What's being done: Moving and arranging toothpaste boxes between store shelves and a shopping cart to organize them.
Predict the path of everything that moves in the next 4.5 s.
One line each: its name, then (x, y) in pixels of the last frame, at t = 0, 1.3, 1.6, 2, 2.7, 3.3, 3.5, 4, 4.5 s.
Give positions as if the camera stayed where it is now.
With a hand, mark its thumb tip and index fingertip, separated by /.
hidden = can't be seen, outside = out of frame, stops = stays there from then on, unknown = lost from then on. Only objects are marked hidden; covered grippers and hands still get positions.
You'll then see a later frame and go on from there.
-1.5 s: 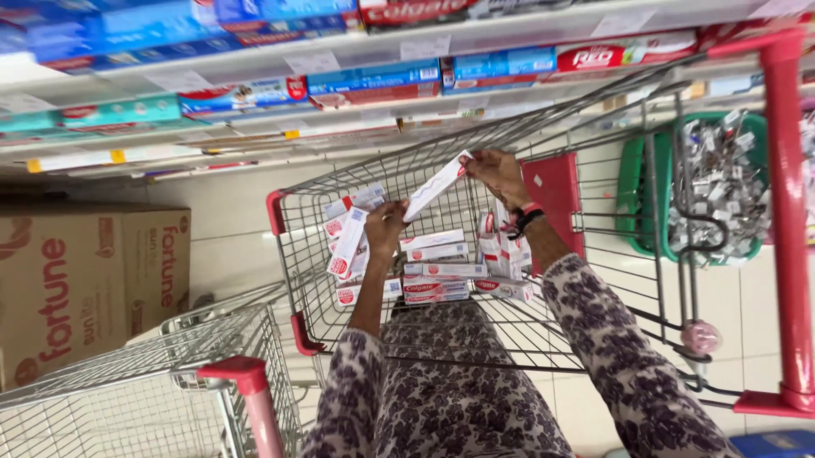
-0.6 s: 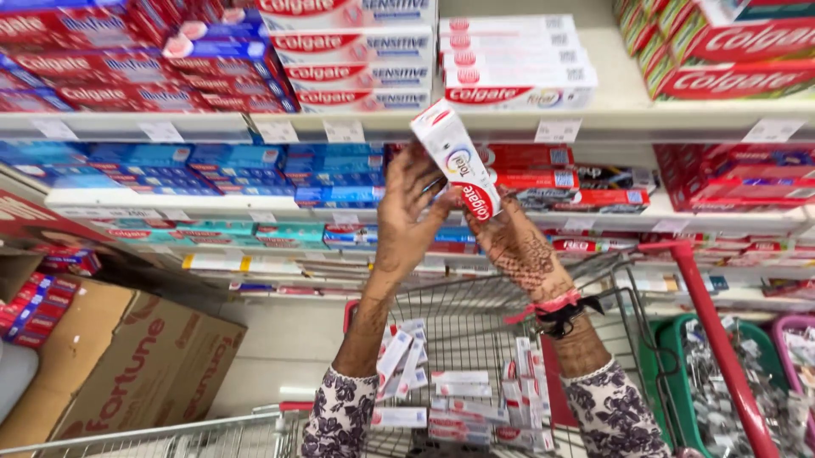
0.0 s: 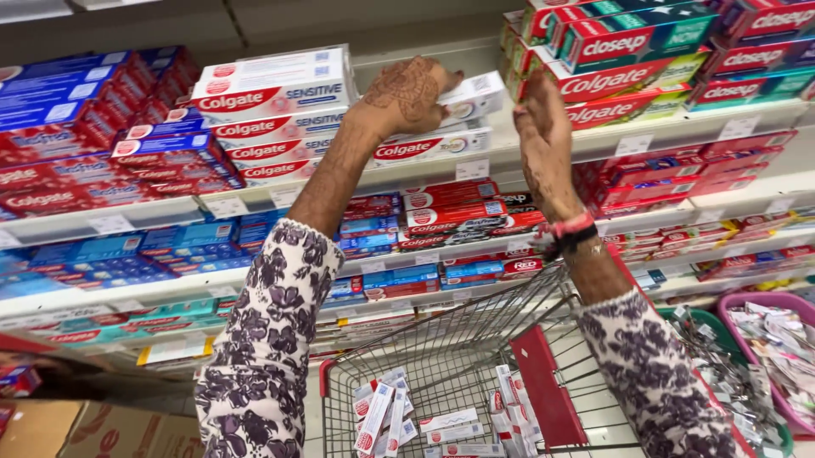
white Colgate Total toothpaste box: (448, 104) (428, 123) (430, 125) (431, 139) hidden hidden hidden hidden hidden
white Colgate Total toothpaste box: (448, 419) (448, 419) (448, 419) (448, 419) (448, 419) (455, 421) (455, 420) (454, 404) (445, 397)
left hand: (449, 111)/(461, 78) (431, 130)/(442, 100) (430, 133)/(441, 101) (431, 145)/(437, 112) (432, 351)/(424, 336) (432, 433)/(429, 442) (436, 430)/(422, 426) (431, 413)/(422, 421) (424, 417)/(419, 418)
right hand: (517, 110)/(536, 72) (480, 88)/(470, 95) (478, 89)/(466, 97) (479, 117)/(469, 113) (502, 332)/(494, 321) (481, 427)/(477, 403) (478, 427)/(476, 399) (471, 399)/(481, 400) (459, 372)/(465, 374)

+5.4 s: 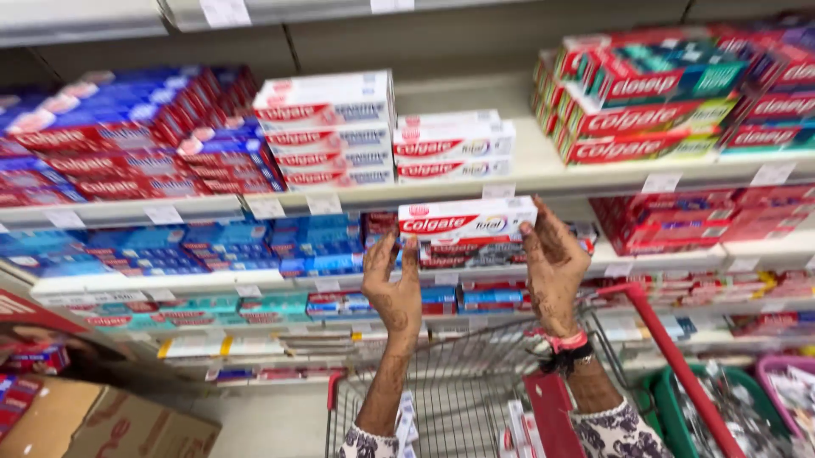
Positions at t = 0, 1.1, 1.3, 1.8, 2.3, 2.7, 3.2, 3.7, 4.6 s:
white Colgate Total toothpaste box: (467, 220) (447, 107) (451, 111) (463, 119) (455, 132) hidden hidden hidden hidden
white Colgate Sensitive toothpaste box: outside outside outside outside outside outside outside outside (449, 432)
left hand: (411, 247)/(394, 230) (420, 108)/(390, 104) (440, 110)/(408, 104) (485, 141)/(462, 110) (494, 151)/(469, 115) (478, 266)/(469, 227) (443, 437)/(436, 433) outside (416, 434)/(408, 429)
right hand: (522, 230)/(538, 203) (495, 103)/(505, 86) (492, 107)/(501, 90) (506, 114)/(492, 102) (503, 126)/(502, 109) (537, 238)/(533, 218) (497, 433)/(495, 424) outside (479, 430)/(480, 425)

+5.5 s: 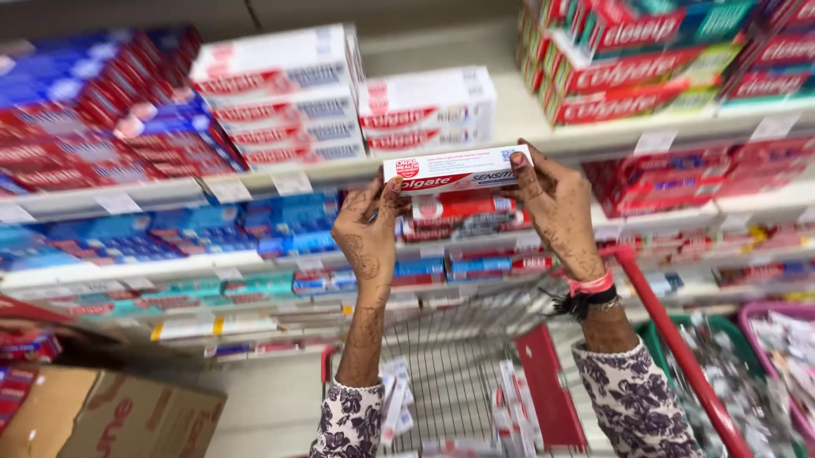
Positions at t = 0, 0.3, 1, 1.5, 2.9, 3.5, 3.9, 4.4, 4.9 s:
white Colgate Sensitive toothpaste box: (456, 169) (455, 86) outside (255, 6) (279, 23) stops
white Colgate Sensitive toothpaste box: (399, 395) (399, 395) (399, 395) (399, 395) (399, 395) (399, 395) (399, 395) (399, 395) (402, 374)
left hand: (395, 186)/(384, 174) (383, 92)/(366, 85) outside outside/(187, 12) outside/(227, 22) (202, 172)/(197, 148) (369, 324)/(370, 317) (395, 408)/(394, 416) (412, 415)/(410, 423)
right hand: (517, 160)/(514, 149) (517, 82)/(533, 50) outside outside outside/(352, 5) (404, 141)/(411, 118) (456, 306)/(448, 298) (445, 380)/(442, 370) (437, 383)/(427, 346)

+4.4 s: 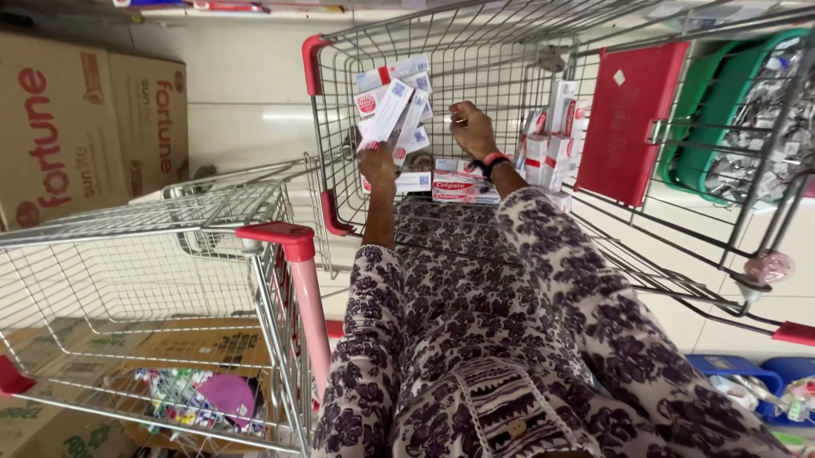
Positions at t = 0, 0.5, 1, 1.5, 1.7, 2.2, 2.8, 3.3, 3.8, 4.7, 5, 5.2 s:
white Colgate Sensitive toothpaste box: (410, 125) (414, 123) (421, 143) (448, 90) (500, 14) hidden hidden hidden hidden hidden hidden hidden
left hand: (382, 138)/(379, 145) (403, 151)/(399, 156) (391, 158)/(393, 159) (390, 110)/(382, 96) (405, 50)/(401, 33) unknown
right hand: (451, 121)/(450, 107) (440, 123)/(437, 72) (451, 109)/(461, 108) (506, 79)/(504, 53) (595, 10)/outside unknown

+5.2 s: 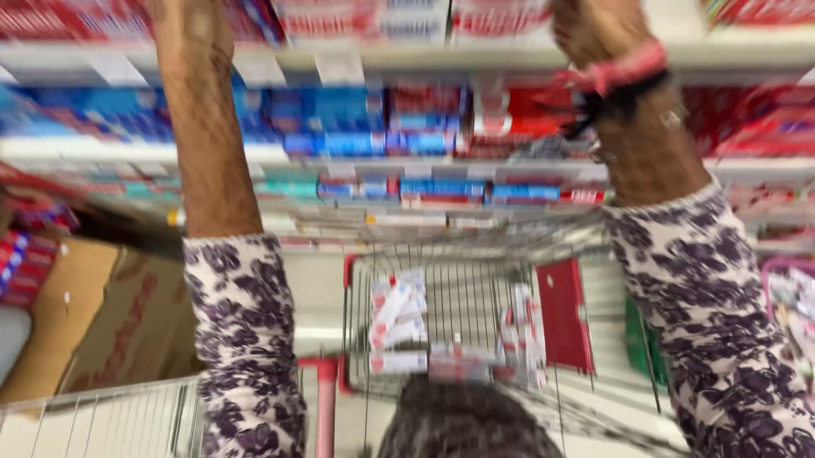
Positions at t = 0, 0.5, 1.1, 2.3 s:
white and red Colgate toothpaste box: (516, 359) (516, 359) (507, 386) (499, 252)
left hand: outside (433, 248)/(442, 249) (498, 342)/(490, 346) (479, 294)/(476, 274)

